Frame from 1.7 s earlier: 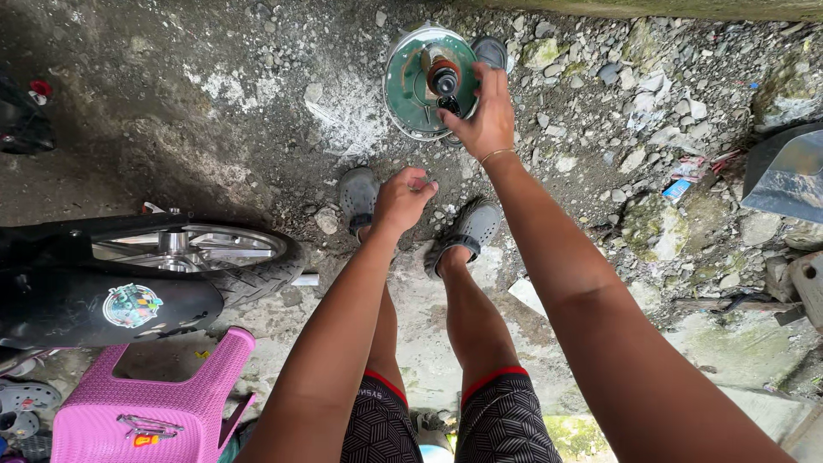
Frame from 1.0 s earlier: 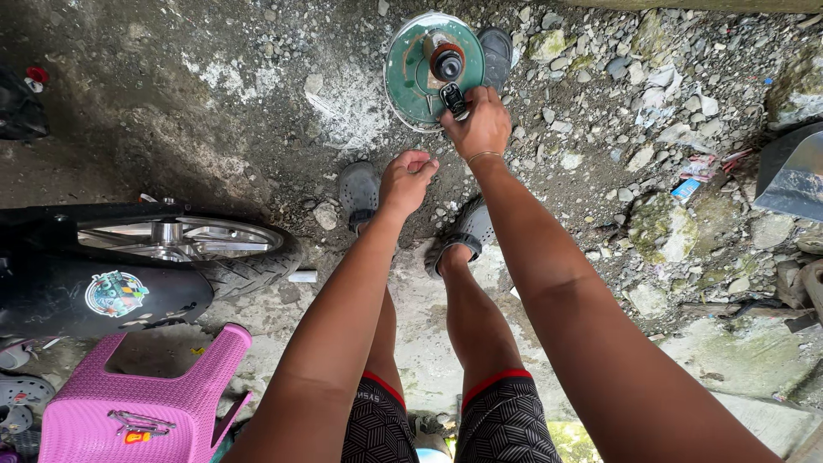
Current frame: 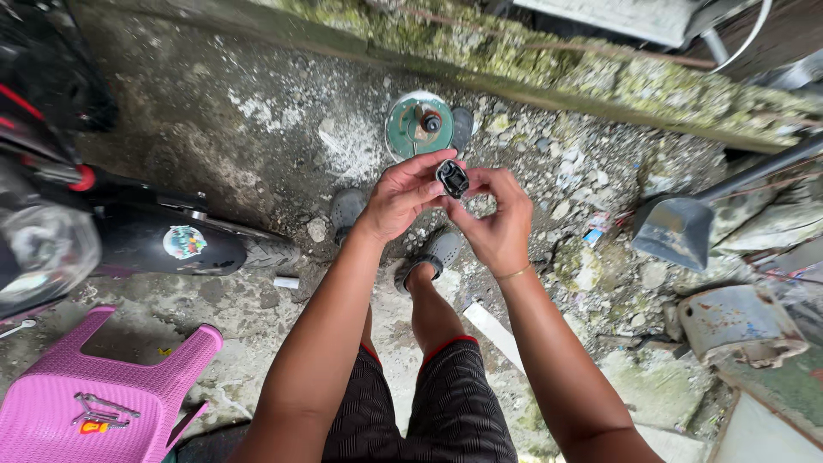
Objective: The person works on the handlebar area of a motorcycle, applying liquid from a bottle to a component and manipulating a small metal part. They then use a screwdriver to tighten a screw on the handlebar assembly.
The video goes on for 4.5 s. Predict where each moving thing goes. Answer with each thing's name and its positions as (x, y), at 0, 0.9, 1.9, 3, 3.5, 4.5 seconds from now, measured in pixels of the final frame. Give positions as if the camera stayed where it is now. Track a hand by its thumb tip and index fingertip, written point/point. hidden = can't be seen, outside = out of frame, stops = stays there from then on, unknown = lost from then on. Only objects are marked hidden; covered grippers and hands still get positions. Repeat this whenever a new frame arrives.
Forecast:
black rubber reservoir diaphragm: (453, 179) (657, 356) (667, 399) hidden hidden outside
silver brake reservoir cap: (441, 176) (601, 304) (617, 367) outside outside outside
left hand: (437, 185)/(449, 152) (581, 318)/(638, 221) (608, 404)/(659, 289) outside outside outside
right hand: (448, 203)/(468, 181) (593, 456)/outside (684, 451)/outside unknown

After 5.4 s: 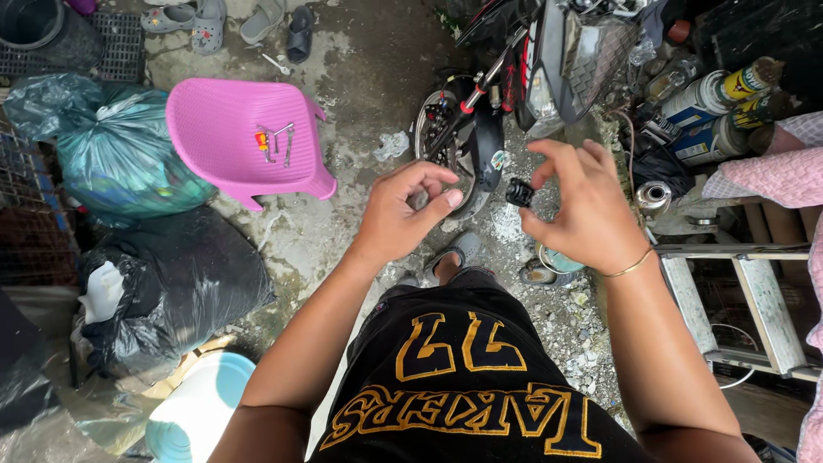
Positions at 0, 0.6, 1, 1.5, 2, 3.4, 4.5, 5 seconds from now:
black rubber reservoir diaphragm: (519, 193) outside outside outside outside outside outside outside
silver brake reservoir cap: (419, 198) hidden hidden hidden hidden hidden hidden (455, 80)
left hand: (449, 190)/(455, 180) (515, 136)/(523, 117) (493, 107)/(498, 96) (462, 87)/(458, 84) (473, 67)/(467, 69) (480, 54)/(466, 66) (474, 53)/(461, 71) (454, 59)/(462, 54)
right hand: (527, 213)/(535, 147) (544, 157)/(558, 76) (508, 141)/(514, 64) (510, 104)/(514, 99) (502, 74)/(499, 83) (506, 67)/(504, 84) (510, 61)/(502, 91) (493, 87)/(500, 90)

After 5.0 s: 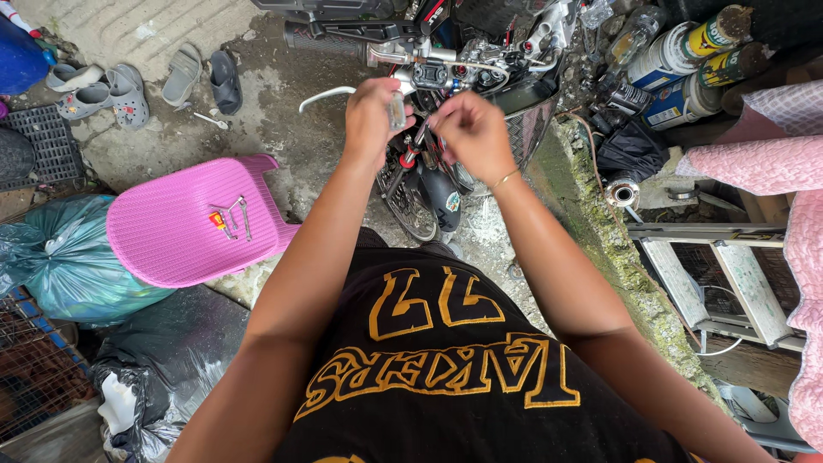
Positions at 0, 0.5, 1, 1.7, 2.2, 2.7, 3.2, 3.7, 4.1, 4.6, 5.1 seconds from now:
silver brake reservoir cap: (397, 112) (406, 120) (401, 154) (417, 154) (396, 164) (393, 163) (406, 170) (411, 165) (446, 114) (453, 76) (451, 78)
left hand: (390, 94)/(398, 83) (395, 118)/(395, 98) (393, 152)/(396, 139) (343, 155)/(367, 151) (380, 161)/(398, 155) (379, 159)/(395, 147) (398, 156)/(401, 166) (395, 140)/(403, 168) (432, 108)/(435, 120) (438, 78)/(435, 89) (439, 75)/(434, 91)
right hand: (435, 118)/(444, 117) (425, 128)/(424, 130) (411, 168)/(412, 144) (414, 174)/(412, 142) (405, 173)/(402, 155) (402, 166)/(409, 159) (405, 189)/(410, 155) (416, 185)/(414, 148) (455, 119)/(451, 100) (469, 76)/(472, 71) (466, 77)/(469, 78)

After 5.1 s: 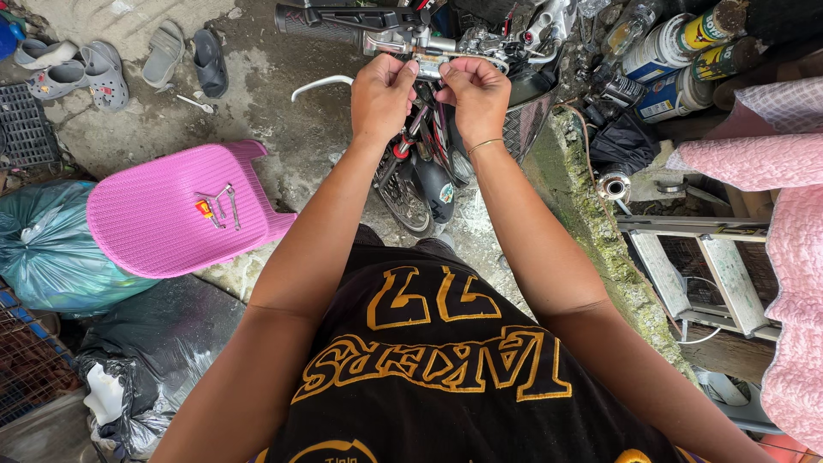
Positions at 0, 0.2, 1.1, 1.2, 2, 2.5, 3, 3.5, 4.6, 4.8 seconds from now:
silver brake reservoir cap: (430, 66) (429, 68) (427, 74) (427, 74) (431, 76) (431, 71) (459, 60) stops
left hand: (416, 63)/(411, 79) (416, 64)/(411, 81) (414, 68)/(410, 89) (414, 68)/(409, 89) (419, 66)/(412, 94) (420, 64)/(410, 91) (443, 160)/(436, 168) (538, 241)/(543, 252) (511, 237)/(510, 234) (506, 240)/(502, 238)
right hand: (445, 65)/(448, 67) (445, 67)/(448, 67) (444, 71)/(446, 80) (444, 72)/(447, 86) (449, 66)/(446, 96) (449, 86)/(445, 93) (463, 131)/(459, 146) (555, 229)/(569, 208) (525, 235)/(526, 239) (530, 233)/(529, 236)

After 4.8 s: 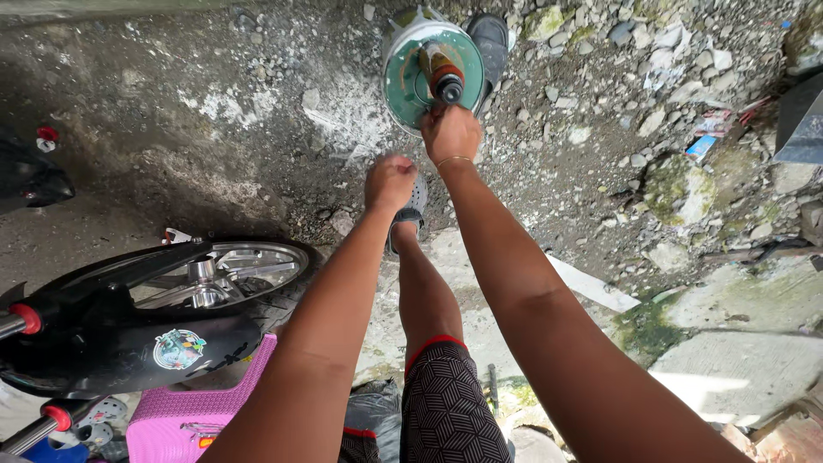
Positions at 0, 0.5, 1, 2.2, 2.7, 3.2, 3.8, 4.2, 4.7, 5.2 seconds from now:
left hand: (415, 169)/(410, 167) (390, 235)/(392, 218) outside outside outside outside outside outside outside outside
right hand: (429, 117)/(435, 119) (383, 249)/(393, 254) outside unknown

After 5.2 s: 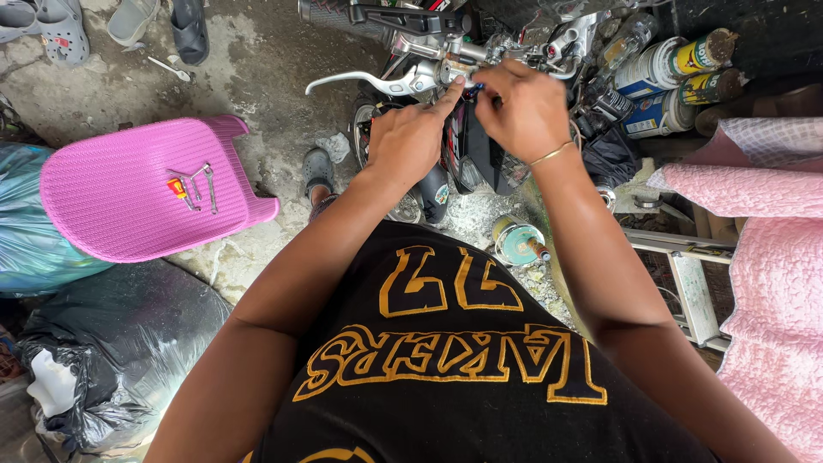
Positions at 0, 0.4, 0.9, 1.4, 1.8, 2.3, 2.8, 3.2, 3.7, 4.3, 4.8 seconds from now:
stubby red and yellow screwdriver: (177, 188) (177, 188) (177, 188) (177, 188) (177, 188) (177, 188) (177, 188) (177, 188) (177, 188) (156, 177) (216, 229)
small metal screw: (467, 87) (463, 97) (459, 109) (474, 84) (471, 81) hidden hidden hidden hidden hidden hidden
left hand: (430, 122)/(462, 76) (442, 118)/(456, 72) (457, 116)/(443, 97) (469, 110)/(445, 105) (478, 103)/(456, 114) (478, 96)/(461, 117) (452, 149)/(442, 154) (335, 232)/(339, 236) (295, 221)/(283, 212) (215, 174)/(202, 171) (295, 206)/(311, 213)
right hand: (481, 93)/(478, 79) (486, 94)/(480, 79) (466, 109)/(465, 109) (485, 90)/(492, 85) (477, 92)/(482, 82) (496, 105)/(493, 78) (489, 119)/(488, 89) (328, 266)/(303, 230) (316, 258)/(316, 236) (346, 258)/(354, 239) (286, 224)/(267, 190)

